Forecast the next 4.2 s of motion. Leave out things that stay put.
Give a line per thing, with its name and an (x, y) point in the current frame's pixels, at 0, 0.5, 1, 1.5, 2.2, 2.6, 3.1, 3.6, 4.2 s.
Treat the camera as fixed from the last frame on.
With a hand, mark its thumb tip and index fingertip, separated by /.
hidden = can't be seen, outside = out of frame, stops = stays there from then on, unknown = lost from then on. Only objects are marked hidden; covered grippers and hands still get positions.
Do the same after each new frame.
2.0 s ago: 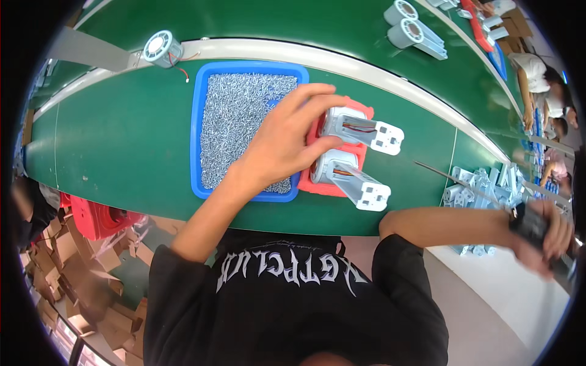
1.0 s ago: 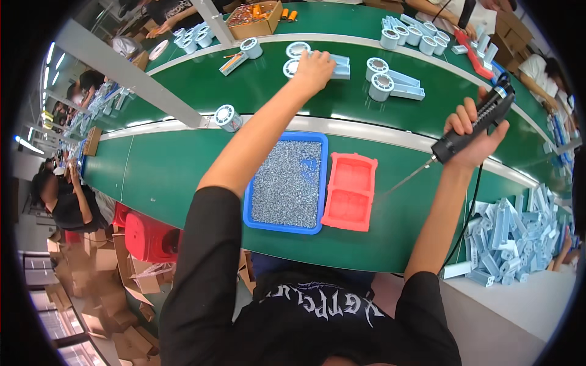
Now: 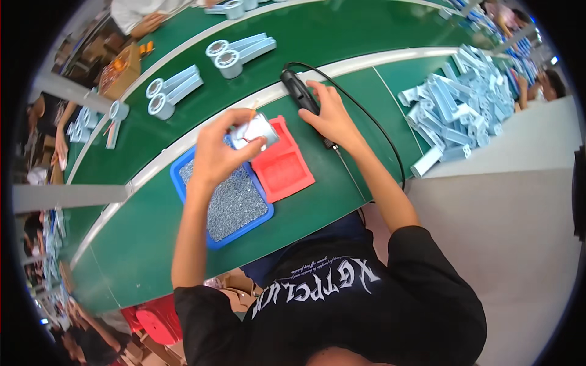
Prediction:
round light blue motor housing: (254, 134) (261, 135) (258, 139) (250, 144) (251, 137) (249, 144) (247, 140) (245, 146) (252, 150)
light blue plastic handle: (426, 162) (426, 162) (398, 136) (362, 106) (337, 81) (266, 111) (264, 134) (272, 126) (279, 128)
left hand: (257, 140)/(250, 116) (270, 142)/(263, 122) (272, 145)/(269, 131) (269, 151)/(274, 137) (264, 145)/(269, 138) (268, 142)/(268, 132) (268, 142)/(270, 135) (272, 151)/(270, 141) (271, 160)/(260, 132)
right hand: (306, 110)/(312, 85) (404, 171)/(403, 156) (430, 175)/(423, 164) (387, 103)/(381, 92) (326, 98)/(331, 76) (299, 125)/(296, 79) (284, 162)/(285, 114) (285, 159)/(284, 107) (277, 148)/(267, 128)

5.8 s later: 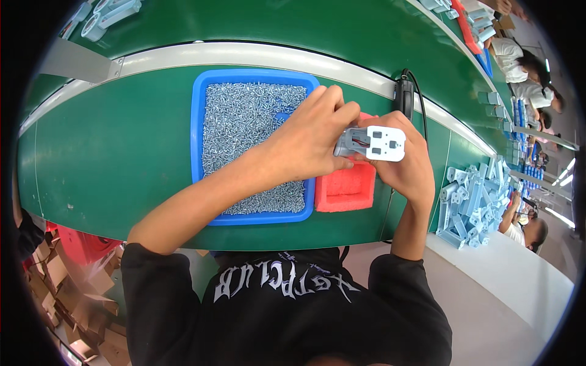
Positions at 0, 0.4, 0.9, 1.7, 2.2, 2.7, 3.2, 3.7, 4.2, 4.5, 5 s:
black electric screwdriver: (404, 99) (404, 99) (404, 99) (404, 99) (404, 99) (404, 99) (455, 141) (531, 220) (532, 229) (539, 229) (525, 206)
round light blue motor housing: (344, 143) (349, 141) (346, 142) (345, 143) (344, 144) (351, 142) (360, 135) stops
light blue plastic handle: (374, 143) (386, 138) (386, 138) (378, 143) (376, 140) (392, 146) (400, 162) stops
left hand: (345, 154)/(350, 125) (349, 153)/(356, 125) (346, 153)/(354, 124) (350, 152)/(355, 125) (350, 155)/(351, 126) (352, 160)/(360, 125) (268, 136)/(274, 118) (285, 137)/(283, 132) (317, 120)/(316, 116) (339, 150)/(349, 146) (367, 158)/(379, 152)
right hand: (359, 154)/(363, 130) (367, 153)/(371, 132) (365, 153)/(372, 134) (359, 156)/(366, 132) (354, 162)/(362, 134) (370, 155)/(377, 125) (457, 144)/(455, 109) (549, 252)/(566, 219) (552, 278)/(557, 262) unknown

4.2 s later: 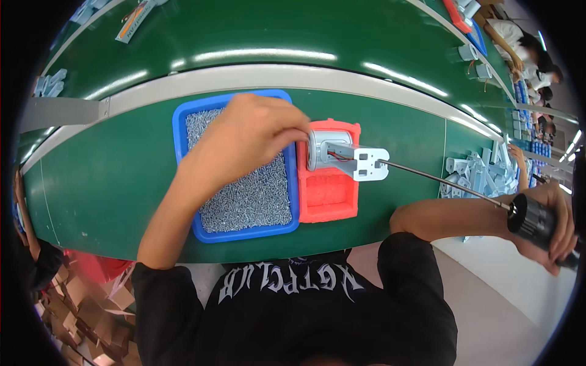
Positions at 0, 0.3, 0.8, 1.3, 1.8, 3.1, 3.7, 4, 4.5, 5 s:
black electric screwdriver: (536, 224) (541, 226) (524, 203) (520, 221) (499, 225) (516, 210) (498, 215) (493, 213) (507, 198) (521, 201)
left hand: (290, 134)/(289, 130) (316, 161)/(323, 157) (345, 166)/(355, 160) (347, 170)/(358, 161) (245, 180)/(249, 174) (336, 170)/(349, 162) (257, 178)/(257, 174) (259, 182)/(257, 179) (261, 166)/(259, 163) (260, 158)/(265, 150)

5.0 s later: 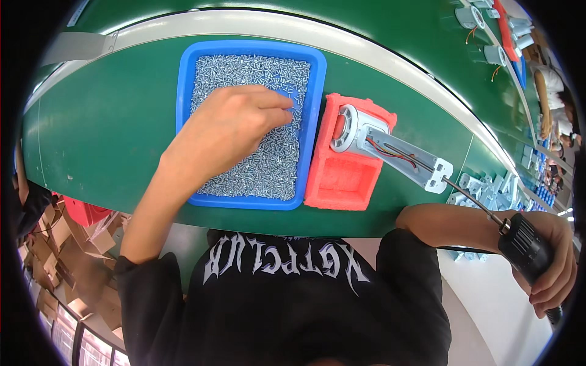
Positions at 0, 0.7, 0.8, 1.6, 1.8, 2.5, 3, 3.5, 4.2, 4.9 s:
black electric screwdriver: (528, 252) (531, 238) (531, 238) (530, 242) (528, 246) (506, 263) (493, 265) (557, 270) (470, 160) (470, 160)
round light blue motor housing: (358, 131) (358, 131) (358, 131) (358, 131) (358, 131) (368, 132) (364, 132) (351, 142) outside hidden
light blue plastic handle: (407, 159) (407, 159) (407, 159) (407, 159) (407, 159) (402, 170) (395, 174) (397, 157) outside hidden
round light blue motor housing: (469, 17) (469, 17) (469, 17) (469, 17) (469, 17) (469, 17) (469, 17) (469, 17) (469, 17) (397, 40)
round light blue motor housing: (494, 55) (494, 55) (494, 55) (494, 55) (494, 55) (494, 55) (494, 55) (494, 55) (494, 55) (471, 87)
left hand: (273, 121)/(282, 114) (351, 139)/(368, 135) (353, 144)/(368, 141) (369, 153)/(385, 152) (369, 157)/(384, 155) (353, 155)/(375, 131) (347, 154)/(372, 135) (354, 146)/(369, 123) outside (371, 72)/(409, 15)

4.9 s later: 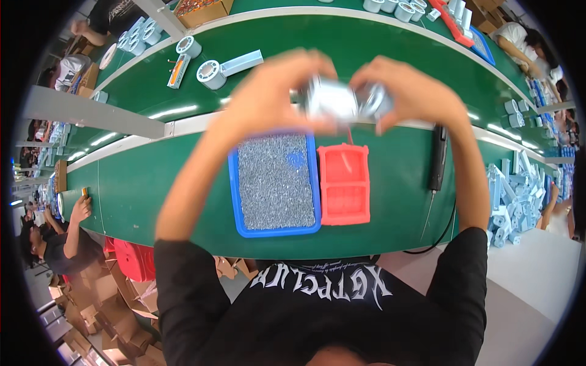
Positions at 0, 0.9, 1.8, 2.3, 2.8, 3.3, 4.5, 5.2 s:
round light blue motor housing: (330, 101) (341, 205) (346, 207) stops
round light blue motor housing: (374, 101) (335, 171) (349, 171) (347, 176) (346, 174) (344, 171) stops
light blue plastic handle: hidden hidden (489, 179) (389, 165) (436, 163) (402, 159) (351, 168) (356, 174)
left hand: (325, 124)/(329, 83) (335, 219)/(340, 195) (345, 182)/(353, 174) (344, 173)/(349, 169) (347, 173)/(350, 166) (349, 175)/(354, 168) (343, 186)/(340, 161) (344, 183)/(343, 160)
right hand: (382, 123)/(357, 83) (349, 184)/(352, 175) (481, 185)/(492, 183) (390, 167)/(398, 154) (441, 167)/(438, 145) (423, 175)/(419, 140) (357, 182)/(351, 161) (354, 183)/(346, 165)

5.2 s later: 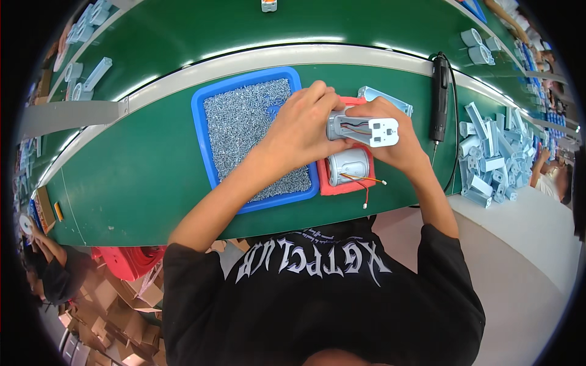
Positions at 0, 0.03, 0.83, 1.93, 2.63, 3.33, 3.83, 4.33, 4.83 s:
black electric screwdriver: (440, 98) (440, 98) (440, 98) (440, 98) (440, 98) (440, 98) (441, 96) (548, 162) (555, 179)
light blue plastic handle: (385, 100) (385, 100) (406, 109) (420, 193) (376, 183) (354, 189) (367, 185) stops
left hand: (340, 137)/(339, 109) (340, 137)/(340, 109) (345, 184)/(360, 176) (359, 170)/(369, 163) (339, 177)/(340, 153) (339, 176)/(339, 154) (285, 167)/(281, 149) (259, 155)/(258, 157) (266, 148)/(271, 144)
right hand: (354, 138)/(345, 117) (356, 137)/(347, 115) (402, 116)/(406, 97) (373, 196)/(397, 160) (361, 181)/(360, 159) (361, 178)/(351, 161) (430, 106)/(438, 97) unknown

